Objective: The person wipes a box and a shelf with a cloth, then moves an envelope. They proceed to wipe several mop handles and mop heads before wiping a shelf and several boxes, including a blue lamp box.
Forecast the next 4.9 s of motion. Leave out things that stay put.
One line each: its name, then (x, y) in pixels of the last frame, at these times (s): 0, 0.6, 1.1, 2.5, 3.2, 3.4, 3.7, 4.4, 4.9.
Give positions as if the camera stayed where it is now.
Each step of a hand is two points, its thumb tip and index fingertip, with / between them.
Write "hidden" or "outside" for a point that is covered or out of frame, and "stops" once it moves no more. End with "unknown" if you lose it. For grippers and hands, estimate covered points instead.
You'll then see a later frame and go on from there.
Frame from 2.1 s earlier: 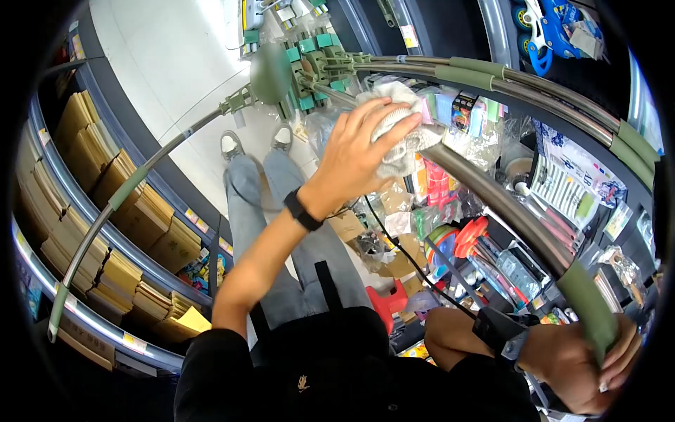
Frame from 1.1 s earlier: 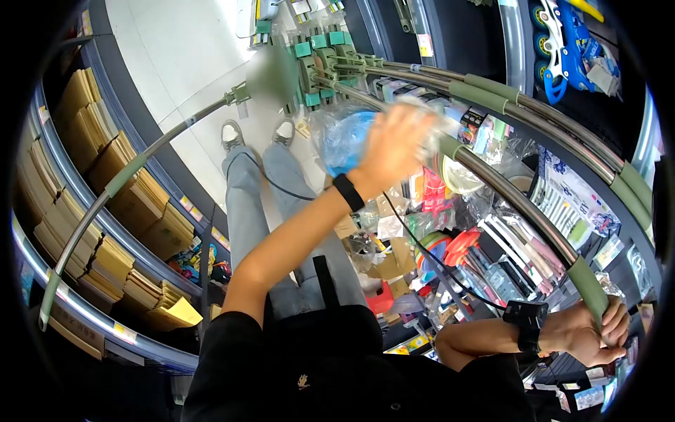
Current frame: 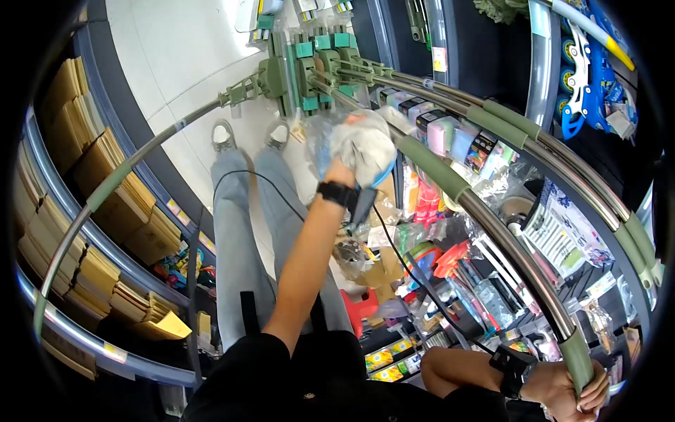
grey cleaning cloth: (365, 146) (359, 104) (375, 118) (228, 191) hidden hidden hidden (275, 156) (302, 150)
green mop with steel handle: (435, 167) (431, 175) (431, 182) outside (93, 228) (84, 212) (100, 189) (116, 187) (116, 187)
left hand: (371, 126)/(385, 122) (355, 116)/(362, 94) (386, 154)/(395, 121) (234, 188)/(213, 158) (228, 212)/(205, 194) (220, 226)/(199, 209) (213, 223)/(195, 206) (277, 164)/(270, 135) (304, 154)/(306, 116)

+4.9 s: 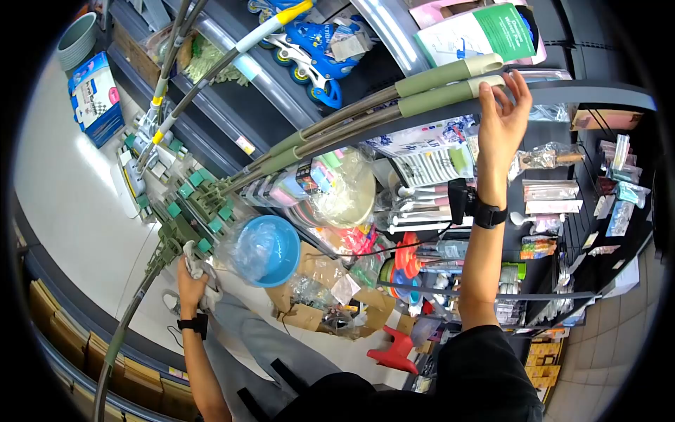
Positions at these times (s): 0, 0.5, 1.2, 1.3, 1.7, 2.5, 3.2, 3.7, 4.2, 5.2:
grey cleaning cloth: (200, 272) (209, 280) (259, 226) (290, 228) (235, 228) (327, 323) (225, 227) (213, 218) (207, 210) (245, 215)
green mop with steel handle: (280, 161) (245, 199) (306, 233) (238, 229) (266, 240) (202, 251) (224, 252) (196, 246) (227, 216) (257, 197)
left hand: (203, 274)/(189, 251) (220, 293)/(183, 255) (277, 249)/(272, 216) (312, 265)/(315, 229) (257, 243)/(237, 217) (284, 290)/(333, 287) (243, 246)/(229, 222) (223, 227)/(212, 211) (222, 216)/(210, 202) (231, 205)/(238, 196)
right hand: (483, 81)/(511, 71) (561, 164)/(555, 135) (559, 308)/(525, 319) (553, 336)/(521, 337) (550, 345)/(512, 351) outside/(478, 416) (543, 405)/(476, 411) (560, 367)/(492, 376) (427, 257)/(396, 268) (426, 196)/(413, 211)

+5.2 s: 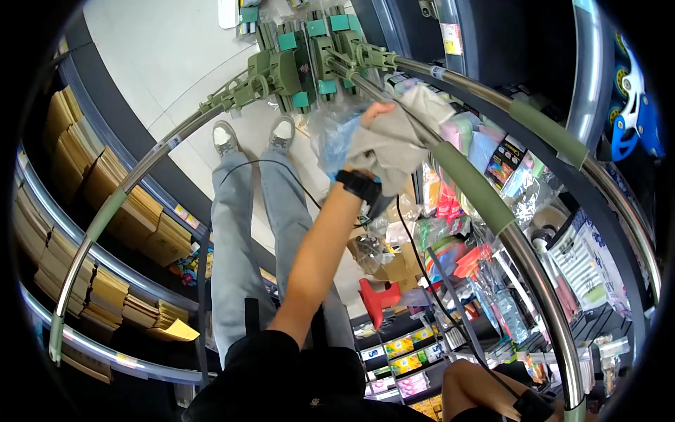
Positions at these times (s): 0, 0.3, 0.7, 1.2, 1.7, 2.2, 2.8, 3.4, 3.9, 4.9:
grey cleaning cloth: (395, 137) (344, 109) (352, 74) (313, 152) (175, 226) (142, 264) (165, 259) (170, 245) (181, 225) (151, 195)
green mop with steel handle: (472, 187) (472, 190) (480, 181) (460, 180) hidden (90, 270) (119, 197) (123, 193) (123, 206) (120, 210)
left hand: (386, 108)/(404, 101) (327, 81)/(334, 83) (340, 52)/(329, 56) (296, 130)/(316, 131) (146, 208)/(162, 200) (137, 269)/(145, 261) (146, 245)/(154, 241) (155, 235)/(155, 221) (185, 234)/(146, 204) (134, 187)/(137, 178)

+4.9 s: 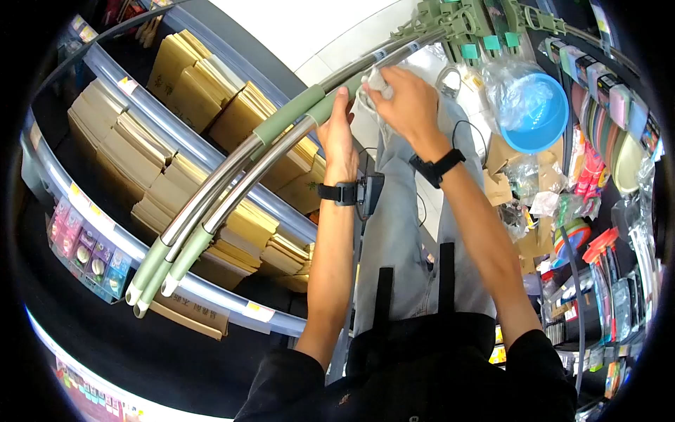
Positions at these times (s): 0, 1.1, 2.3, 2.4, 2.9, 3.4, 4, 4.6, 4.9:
grey cleaning cloth: (373, 97) (412, 76) (523, 52) (537, 52) hidden hidden hidden hidden (600, 77)
left hand: (344, 87)/(338, 85) (345, 87)/(342, 86) (511, 20)/(494, 16) (527, 16)/(505, 13) unknown
right hand: (371, 82)/(383, 75) (416, 52)/(431, 56) unknown

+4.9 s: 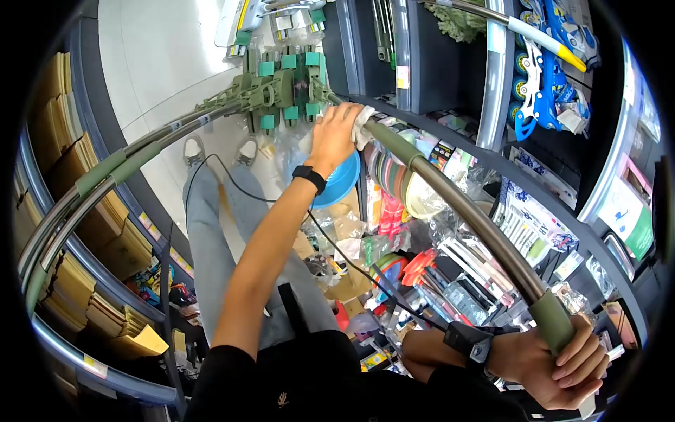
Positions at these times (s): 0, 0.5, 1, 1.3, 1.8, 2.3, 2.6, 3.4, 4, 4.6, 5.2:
grey cleaning cloth: (360, 127) (403, 212) (424, 216) (353, 201) (411, 177) (339, 101) (385, 158) (365, 108) (331, 145) (158, 196) (130, 279)
green mop with steel handle: (393, 145) (395, 146) (393, 140) (397, 154) (429, 183) (423, 153) (428, 153) (428, 158) (438, 149) (455, 130) (470, 125)
left hand: (361, 134)/(365, 109) (370, 174)/(398, 172) (414, 159)/(428, 166) (355, 147)/(364, 149) (387, 189)/(431, 157) (350, 111)/(347, 88) (384, 148)/(378, 133) (344, 98)/(355, 93) (309, 119)/(324, 118) (120, 190)/(142, 163) (104, 280)/(111, 253)
right hand: (598, 378)/(572, 384) (583, 405)/(569, 397) (585, 382)/(563, 382) (572, 403)/(546, 399) (584, 367)/(562, 373) (580, 309)/(560, 318) (564, 301)/(545, 307) (579, 287)/(565, 286) (599, 294)/(590, 289) (623, 226)/(619, 244) (124, 223)/(100, 182)

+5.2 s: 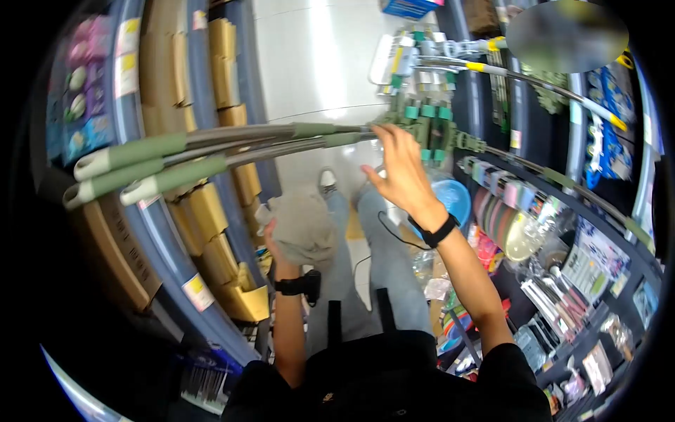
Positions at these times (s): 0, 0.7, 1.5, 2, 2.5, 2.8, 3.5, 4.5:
grey cleaning cloth: (301, 227) (297, 235) (360, 211) (359, 220) (347, 223) (333, 228) (321, 235) (337, 224)
green mop with steel handle: (313, 130) (313, 130) (313, 130) (313, 130) (313, 130) (313, 130) (351, 92) (541, 167)
green mop with steel handle: (341, 139) (378, 140) (556, 176) (553, 177) (550, 179) stops
left hand: (270, 217)/(288, 199) (267, 225)/(283, 209) (340, 194)/(353, 189) (339, 201)/(352, 195) (325, 209)/(340, 202) (309, 216)/(322, 207) (297, 224)/(315, 210) (316, 208)/(331, 199)
right hand: (373, 164)/(383, 125) (295, 164)/(288, 149) (616, 208)/(624, 220) (612, 209)/(623, 229) (591, 202)/(609, 216) (395, 174)/(404, 141) (396, 126)/(410, 98) (600, 185)/(603, 184)

